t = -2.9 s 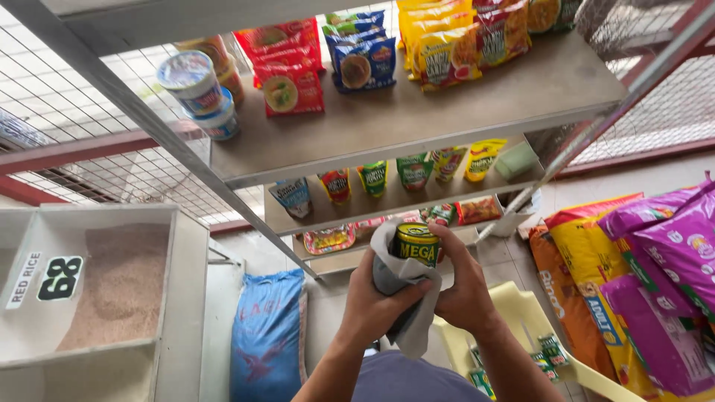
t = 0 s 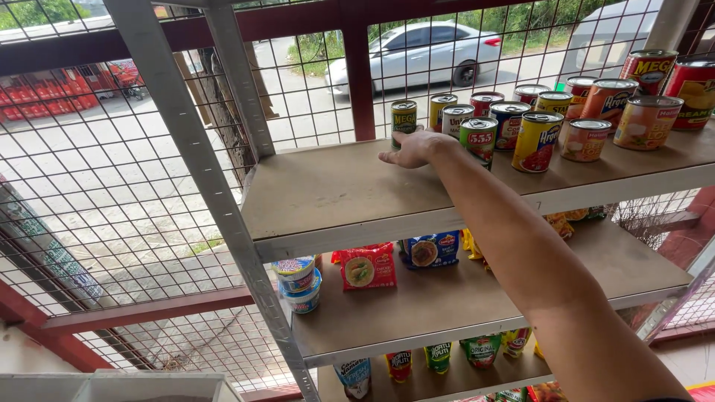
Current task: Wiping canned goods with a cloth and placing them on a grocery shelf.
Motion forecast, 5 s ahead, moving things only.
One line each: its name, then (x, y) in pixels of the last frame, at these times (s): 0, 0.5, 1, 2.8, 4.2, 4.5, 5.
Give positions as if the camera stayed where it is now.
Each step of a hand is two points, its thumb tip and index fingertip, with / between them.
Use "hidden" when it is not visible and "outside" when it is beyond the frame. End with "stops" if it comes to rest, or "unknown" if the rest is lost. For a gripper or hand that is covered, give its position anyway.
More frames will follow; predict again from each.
right hand: (379, 156)/(395, 133) (384, 174)/(396, 149) outside outside outside outside outside

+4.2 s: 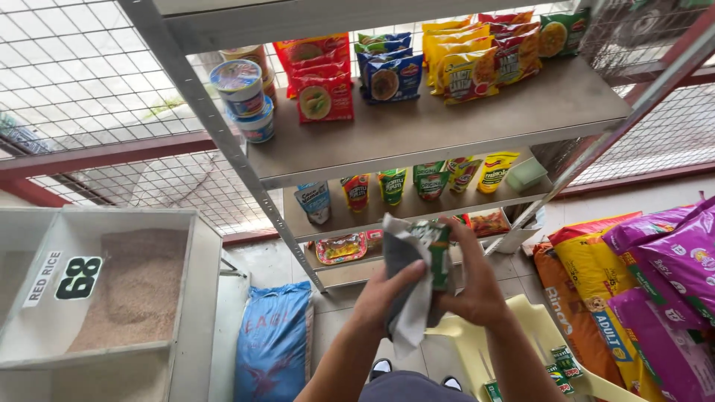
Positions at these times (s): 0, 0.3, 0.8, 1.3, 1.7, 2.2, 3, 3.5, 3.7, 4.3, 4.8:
grey wiping cloth: (407, 279) (396, 258) (393, 251) (357, 247) (422, 265) (516, 302) (498, 286) (440, 272) (479, 286) (465, 274) (456, 275)
green Lucky 7 sardine can: (432, 255) (425, 290) (428, 285) (405, 276) (444, 249) hidden hidden (466, 269) (472, 271) (493, 279) (485, 276)
left hand: (414, 261)/(420, 252) (407, 242)/(414, 237) (409, 243)/(411, 228) (378, 235)/(369, 222) (444, 291)/(415, 216) (504, 326)/(515, 269) (481, 311)/(499, 243) (455, 311)/(461, 228) (469, 316)/(480, 244) (478, 315)/(488, 232) (474, 316)/(479, 228)
right hand: (428, 302)/(438, 225) (417, 321)/(425, 239) (410, 316)/(426, 231) (386, 318)/(411, 234) (429, 292)/(470, 218) (535, 308)/(530, 262) (497, 291)/(520, 247) (484, 274)/(477, 245) (484, 289)/(480, 246) (510, 284)/(489, 254) (499, 282)/(483, 254)

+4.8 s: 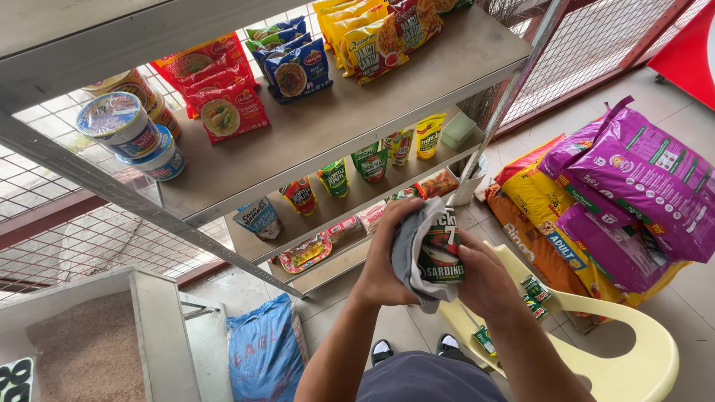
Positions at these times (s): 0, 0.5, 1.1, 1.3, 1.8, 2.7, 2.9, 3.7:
grey wiping cloth: (412, 257) (416, 260) (447, 265) (447, 271) (463, 282) (457, 272) (426, 266) (424, 270)
green Lucky 7 sardine can: (440, 248) (442, 248) (463, 269) (470, 277) hidden hidden (454, 259) hidden
left hand: (439, 291)/(421, 205) (436, 294)/(419, 206) (456, 305)/(445, 221) (463, 312)/(449, 228) (461, 306)/(459, 238) (456, 298)/(449, 226) (455, 305)/(435, 216) (433, 306)/(414, 223)
right hand: (455, 250)/(435, 226) (460, 250)/(440, 231) (463, 259)/(448, 235) (466, 265)/(451, 242) (468, 278)/(456, 248) (458, 270)/(450, 247) (470, 262)/(446, 247) (440, 273)/(434, 239)

